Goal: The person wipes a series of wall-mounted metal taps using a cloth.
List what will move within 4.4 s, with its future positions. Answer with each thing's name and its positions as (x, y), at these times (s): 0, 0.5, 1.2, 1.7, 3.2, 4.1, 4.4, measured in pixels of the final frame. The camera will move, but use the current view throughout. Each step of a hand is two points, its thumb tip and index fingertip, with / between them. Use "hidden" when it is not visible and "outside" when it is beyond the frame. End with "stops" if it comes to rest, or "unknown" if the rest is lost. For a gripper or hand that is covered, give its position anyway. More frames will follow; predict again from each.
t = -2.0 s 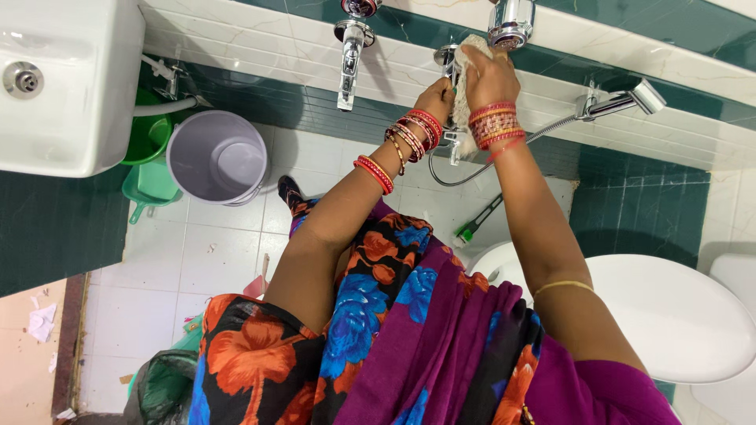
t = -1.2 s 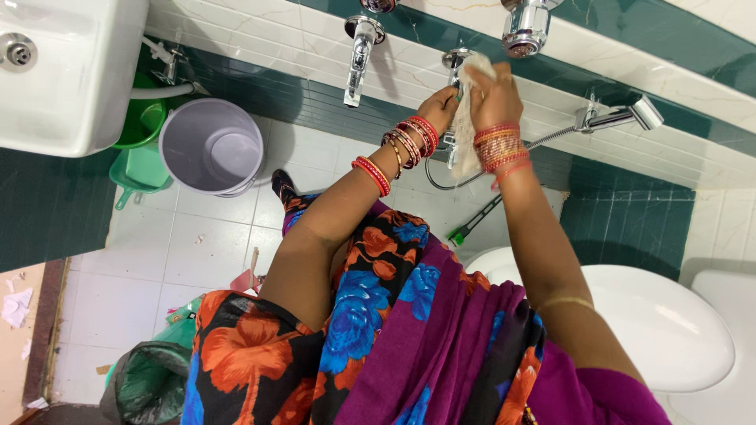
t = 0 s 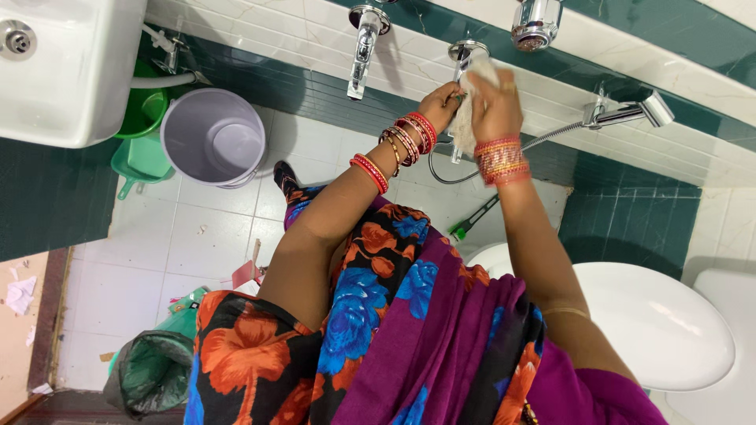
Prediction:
beige cleaning cloth: (469, 104) (466, 127) (446, 158) (444, 162) (442, 153) (442, 156) (444, 142)
left hand: (457, 101)/(462, 94) (461, 91)/(461, 88) (461, 91)/(460, 73) (460, 90)/(461, 56) stops
right hand: (478, 99)/(471, 78) (478, 107)/(475, 87) (457, 137)/(457, 120) (455, 134)/(456, 121) (472, 112)/(473, 101) (461, 108)/(467, 95) (454, 128)/(466, 103)

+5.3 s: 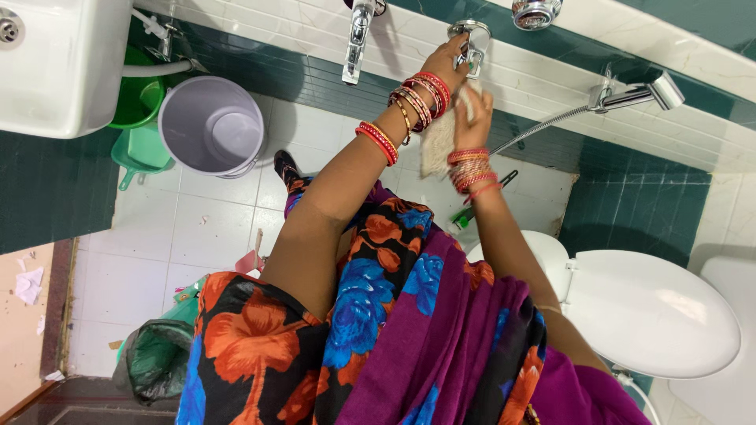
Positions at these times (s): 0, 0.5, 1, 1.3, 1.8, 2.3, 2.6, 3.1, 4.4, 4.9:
beige cleaning cloth: (441, 139) (473, 139) (472, 85) (468, 85) (473, 69) (471, 67) (470, 74) (468, 70) (469, 72) (551, 88)
left hand: (465, 66)/(464, 32) (468, 67)/(462, 64) (467, 63)/(461, 60) (464, 70)/(462, 66) (464, 69)/(462, 66) (465, 69)/(462, 67) (464, 74)/(462, 72) (467, 70)/(464, 70) (461, 66)/(456, 69) (512, 30)/outside
right hand: (459, 102)/(465, 86) (485, 105)/(489, 90) (478, 62)/(478, 43) (478, 54)/(479, 34) (483, 40)/(485, 20) (478, 46)/(473, 23) (473, 37)/(468, 20) (477, 44)/(472, 23) (482, 46)/(485, 25) (584, 39)/(589, 19)

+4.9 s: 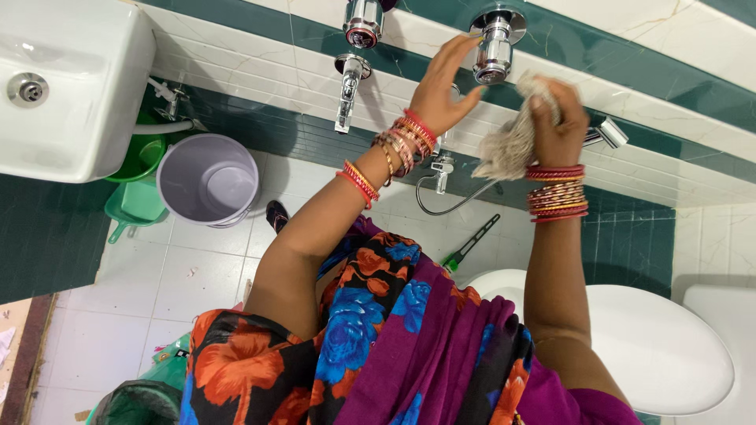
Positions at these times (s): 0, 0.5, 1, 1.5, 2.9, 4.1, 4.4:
beige cleaning cloth: (514, 136) (497, 78) (488, 82) (479, 101) (474, 108) (493, 83) (483, 85)
left hand: (477, 91)/(474, 43) (488, 72)/(488, 8) (482, 73)/(486, 7) (488, 73)/(495, 28) (488, 77)/(496, 33) (486, 74)/(489, 18) (480, 76)/(488, 22)
right hand: (535, 97)/(537, 82) (503, 39)/(504, 22) (500, 67)/(491, 44) (503, 76)/(504, 53) (517, 58)/(503, 49) (498, 43)/(488, 31) (496, 55)/(493, 41)

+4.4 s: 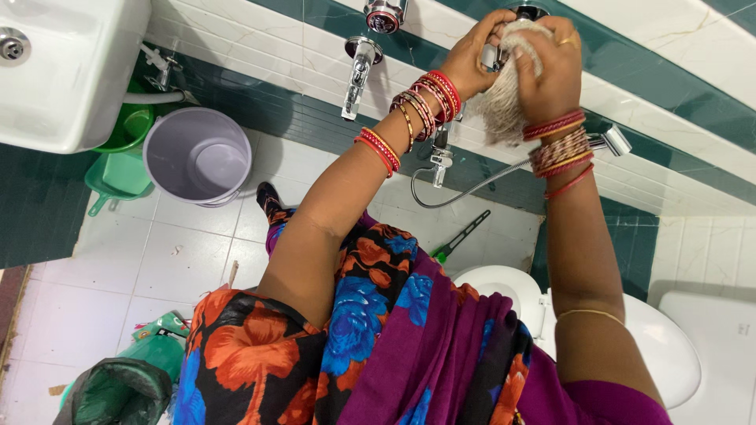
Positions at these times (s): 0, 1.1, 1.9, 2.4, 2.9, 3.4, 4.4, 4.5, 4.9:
beige cleaning cloth: (506, 85) (487, 116) (466, 138) (463, 166) (432, 174) (470, 91) (487, 66) (482, 83) (480, 79)
left hand: (498, 74)/(514, 18) (508, 82)/(516, 35) (448, 117)/(442, 112) (443, 164)/(447, 134) (445, 156)/(455, 155) (468, 110)/(481, 73) (491, 104)/(496, 65) (479, 125)/(487, 91) (483, 117)/(489, 82)
right hand: (523, 54)/(521, 40) (538, 73)/(548, 49) (511, 121)/(485, 104) (480, 136)/(471, 130) (468, 160)/(462, 149) (481, 157)/(479, 147) (516, 85)/(516, 62) (517, 85)/(517, 61) (526, 81)/(519, 57)

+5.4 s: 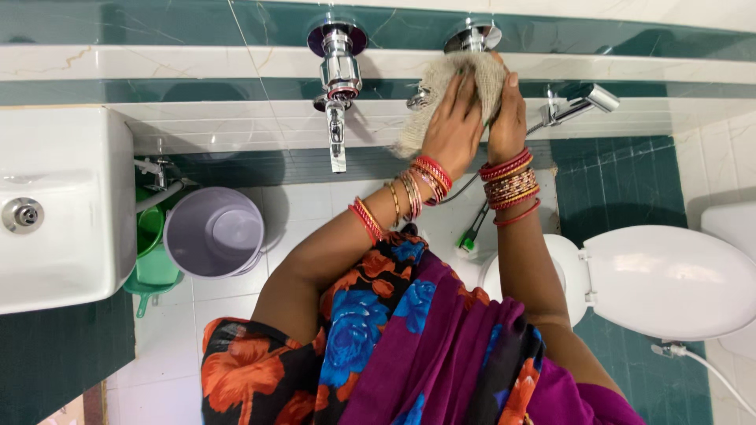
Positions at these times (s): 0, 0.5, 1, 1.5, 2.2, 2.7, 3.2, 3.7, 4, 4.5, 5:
beige cleaning cloth: (456, 85) (460, 73) (458, 79) (464, 83) (469, 80) (446, 171) (491, 154) (494, 91) (488, 103) stops
left hand: (483, 121)/(483, 82) (482, 108)/(471, 66) (480, 109)/(475, 65) (493, 103)/(497, 67) (489, 93)/(493, 54) (438, 154)/(434, 127) (466, 157)/(467, 135) (473, 78)/(484, 51) (476, 68)/(482, 36) (476, 66)/(478, 33) (474, 68)/(478, 39)
right hand: (516, 79)/(490, 59) (506, 81)/(483, 65) (504, 93)/(486, 71) (516, 103)/(497, 77) (507, 85)/(508, 66) (470, 135)/(452, 131) (539, 134)/(513, 116) (496, 79)/(503, 60) (492, 109)/(495, 87) (483, 104)/(499, 84) (494, 119)/(501, 94)

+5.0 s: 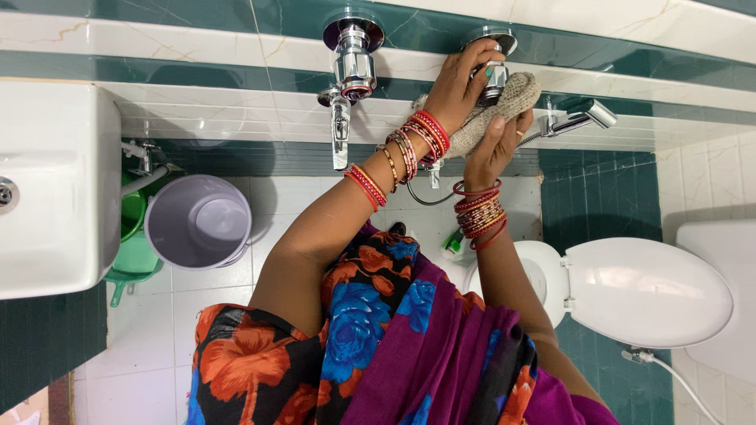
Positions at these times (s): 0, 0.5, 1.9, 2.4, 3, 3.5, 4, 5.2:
beige cleaning cloth: (496, 109) (493, 103) (493, 103) (477, 132) (492, 97) (491, 106) (489, 79) (488, 98)
left hand: (484, 70)/(490, 41) (485, 70)/(491, 44) (484, 66)/(491, 41) (482, 65)/(493, 41) (480, 66)/(491, 40) (481, 61)/(495, 44) (473, 57)/(483, 37) (481, 67)/(491, 39)
right hand: (502, 122)/(510, 98) (492, 98)/(506, 83) (494, 91)/(511, 72) (512, 90)/(506, 72) (475, 105)/(511, 76) (516, 78)/(515, 68) (486, 81)/(499, 67) (491, 93)/(519, 68)

